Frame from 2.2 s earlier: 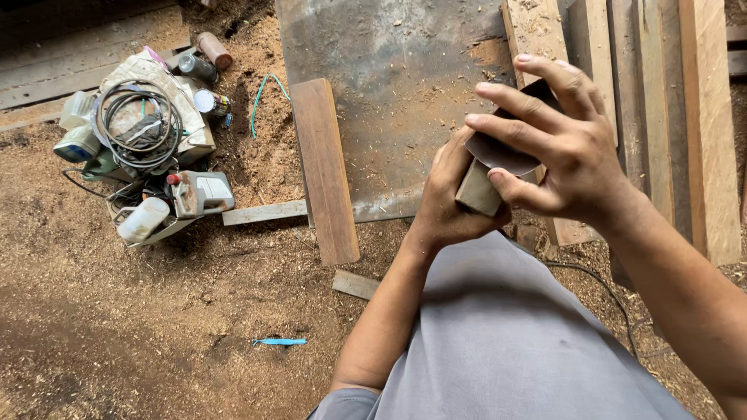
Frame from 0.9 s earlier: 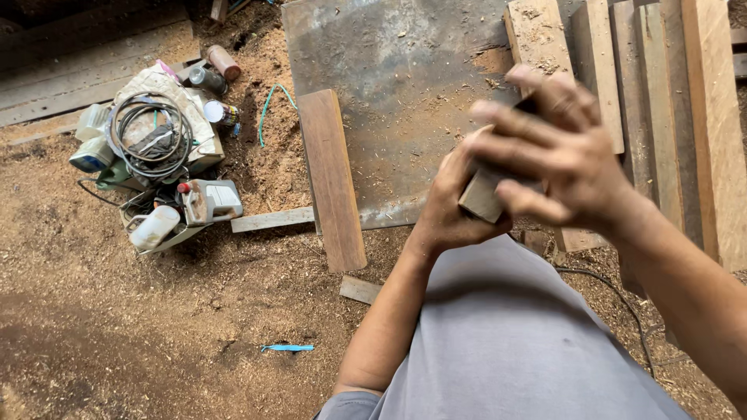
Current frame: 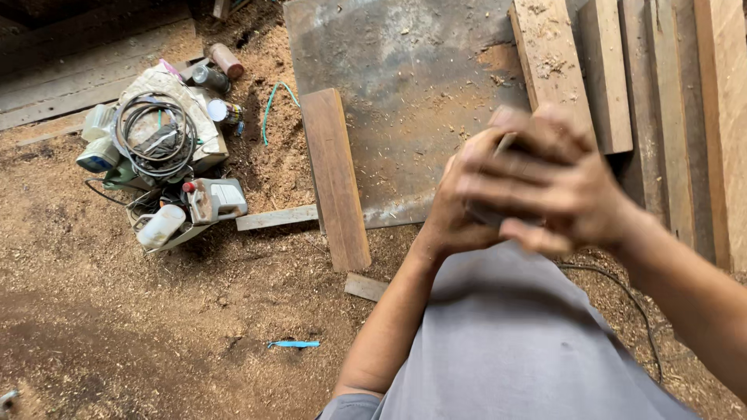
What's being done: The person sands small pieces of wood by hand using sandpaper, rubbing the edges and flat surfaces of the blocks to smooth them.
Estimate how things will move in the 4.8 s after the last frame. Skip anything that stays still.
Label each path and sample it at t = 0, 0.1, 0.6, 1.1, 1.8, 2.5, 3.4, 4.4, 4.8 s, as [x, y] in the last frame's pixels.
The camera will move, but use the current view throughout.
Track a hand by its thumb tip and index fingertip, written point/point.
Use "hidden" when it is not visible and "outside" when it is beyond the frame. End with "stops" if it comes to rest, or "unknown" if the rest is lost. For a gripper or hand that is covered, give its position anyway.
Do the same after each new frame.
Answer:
long gray-brown wooden block: [500, 187] [503, 190] [499, 186] [492, 192] [482, 188] [483, 184] [490, 173] [521, 204] [521, 207]
dark brown sandpaper piece: [514, 187] [535, 134] [505, 197] [524, 147] [486, 191] [485, 193] [470, 224] [538, 230] [561, 153]
left hand: [530, 219]/[507, 137] [528, 217]/[504, 135] [518, 221]/[500, 136] [528, 213]/[499, 129] [527, 210]/[516, 148] [515, 218]/[494, 134] [503, 185]/[492, 129] [549, 235]/[538, 168] [542, 224]/[524, 155]
right hand: [501, 223]/[464, 182] [527, 171]/[492, 120] [486, 237]/[461, 197] [494, 186]/[470, 135] [476, 236]/[437, 202] [473, 240]/[439, 208] [455, 260]/[423, 229] [525, 274]/[482, 243] [546, 189]/[517, 146]

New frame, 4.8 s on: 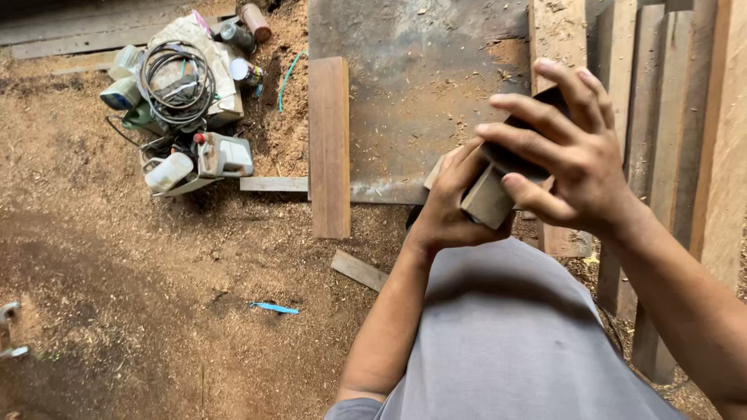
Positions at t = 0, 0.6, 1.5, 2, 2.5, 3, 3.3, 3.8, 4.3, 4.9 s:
long gray-brown wooden block: [494, 194] [484, 196] [475, 184] [489, 194] [472, 185] [472, 174] [452, 165] [459, 177] [467, 161] [441, 143]
dark brown sandpaper piece: [525, 138] [516, 163] [497, 163] [511, 181] [511, 163] [497, 157] [482, 163] [474, 128] [451, 181] [469, 160]
left hand: [512, 214]/[502, 143] [504, 223]/[502, 146] [512, 199]/[489, 122] [520, 218]/[506, 139] [503, 208]/[487, 128] [482, 202]/[474, 123] [484, 212]/[450, 108] [478, 213]/[459, 126] [476, 225]/[458, 125] [457, 146]/[435, 88]
right hand: [508, 172]/[486, 127] [493, 194]/[472, 151] [476, 190]/[455, 145] [495, 218]/[475, 172] [476, 177]/[467, 136] [494, 174]/[474, 149] [448, 202]/[452, 170] [470, 165]/[467, 147] [427, 227]/[419, 213] [479, 141]/[466, 155]

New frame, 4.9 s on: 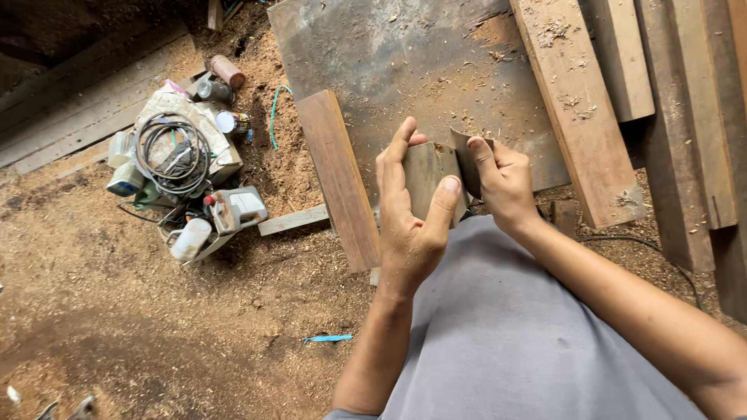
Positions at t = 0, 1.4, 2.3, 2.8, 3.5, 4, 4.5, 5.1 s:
long gray-brown wooden block: [432, 181] [435, 189] [417, 192] [423, 193] [430, 195] [428, 201] [409, 217] [444, 194]
dark brown sandpaper piece: [468, 163] [461, 172] [453, 215] [453, 181] [459, 177] [466, 185] [439, 196] [460, 183]
left hand: [451, 182]/[408, 121] [416, 170]/[417, 138] [407, 174]/[403, 141] [414, 175]/[412, 140] [421, 178]/[417, 140] [424, 199]/[408, 148] [397, 192]/[392, 164] [432, 167]/[432, 139]
right hand: [473, 142]/[464, 157] [465, 161]/[445, 147] [457, 229]/[457, 225] [458, 176]/[455, 192] [458, 141]/[455, 158] [480, 165]/[476, 184] [457, 180]/[434, 175] [461, 167]/[451, 178]

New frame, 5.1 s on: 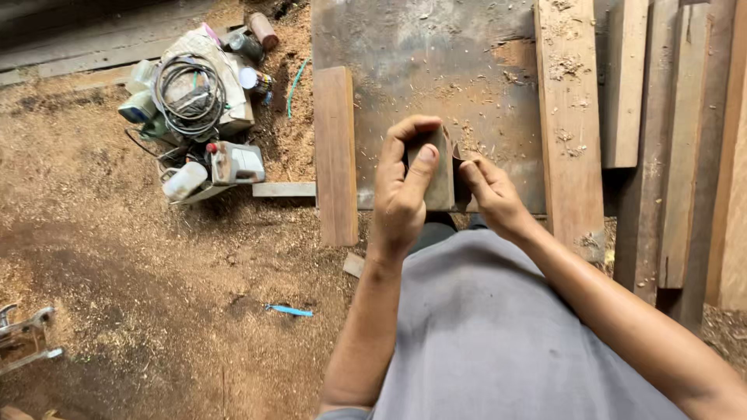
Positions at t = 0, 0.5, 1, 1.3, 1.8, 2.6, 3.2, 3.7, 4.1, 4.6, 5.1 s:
long gray-brown wooden block: [437, 171] [435, 190] [439, 200] [427, 203] [442, 202] [437, 192] [433, 181] [411, 175] [402, 174] [429, 197] [488, 171]
dark brown sandpaper piece: [460, 173] [464, 213] [456, 187] [462, 194] [458, 200] [450, 194] [451, 181] [433, 181] [434, 178] [467, 179] [494, 180]
left hand: [432, 142]/[439, 115] [419, 165]/[411, 142] [427, 144]/[430, 123] [405, 159]/[433, 138] [444, 146]/[440, 146] [438, 149]/[436, 147] [412, 148]/[420, 143] [383, 154]/[397, 144] [426, 236]/[395, 149] [392, 205]/[402, 167] [400, 192]/[382, 154]
right hand: [464, 157]/[454, 166] [475, 215]/[463, 202] [436, 223]/[454, 208] [441, 227]/[474, 184] [433, 238]/[447, 148] [422, 233]/[456, 130] [418, 204]/[429, 117] [410, 216]/[417, 121] [414, 213]/[422, 125] [429, 201]/[437, 156] [501, 196]/[477, 156]

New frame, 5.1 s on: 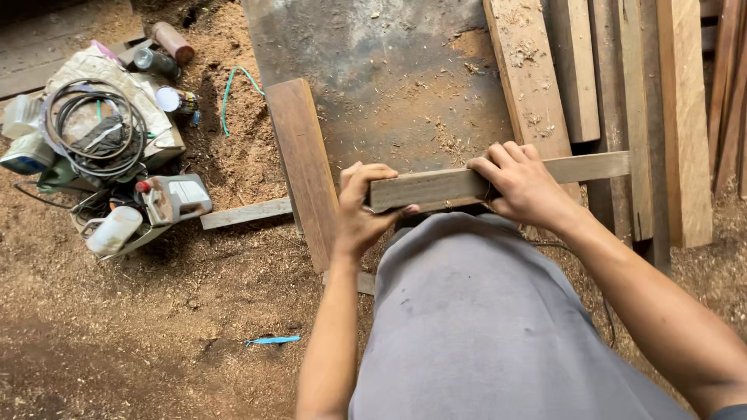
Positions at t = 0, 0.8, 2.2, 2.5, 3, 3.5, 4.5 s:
long gray-brown wooden block: [496, 181] [513, 165] [515, 164] [504, 163] [515, 164] [525, 161] [503, 169]
dark brown sandpaper piece: [491, 187] [479, 173] [438, 183] [436, 183] [427, 184] [471, 175] [518, 168]
left hand: [419, 213]/[393, 177] [410, 197]/[406, 175] [429, 200]/[424, 169] [429, 199]/[423, 164] [414, 193]/[393, 175] [437, 200]/[422, 166] [458, 201]/[455, 162]
right hand: [499, 200]/[473, 166] [468, 197]/[454, 148] [446, 195]/[428, 159] [443, 198]/[427, 159] [435, 197]/[420, 159] [480, 189]/[470, 149] [526, 184]/[517, 144]

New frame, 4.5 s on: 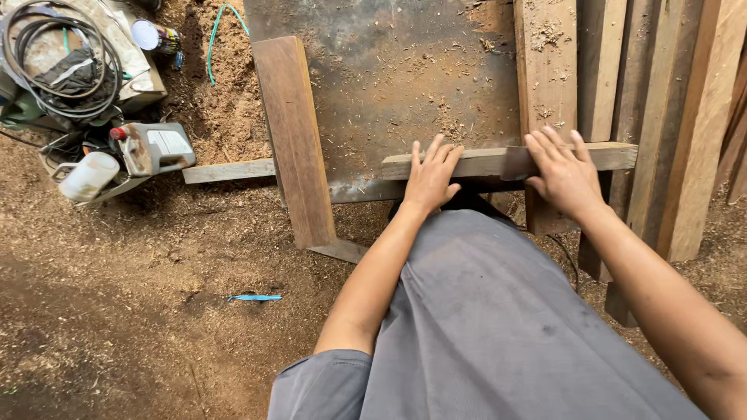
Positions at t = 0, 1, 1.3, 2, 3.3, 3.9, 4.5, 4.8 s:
long gray-brown wooden block: [509, 162] [511, 164] [508, 172] [496, 183] [427, 244] [430, 238] [431, 239] [441, 254]
dark brown sandpaper piece: [525, 163] [569, 163] [574, 169] [472, 211] [478, 261] [492, 270] [454, 259] [490, 256]
left hand: [455, 189]/[459, 147] [486, 177]/[500, 150] [489, 183]/[503, 157] [474, 190]/[469, 137] [464, 242]/[444, 215] [457, 242]/[437, 214] [483, 251]/[472, 227] [484, 269]/[465, 207]
right hand: [530, 182]/[530, 136] [568, 186]/[573, 136] [571, 196]/[574, 138] [469, 244]/[470, 159] [478, 302]/[469, 215] [484, 302]/[467, 218] [466, 299]/[447, 221] [490, 287]/[481, 210]

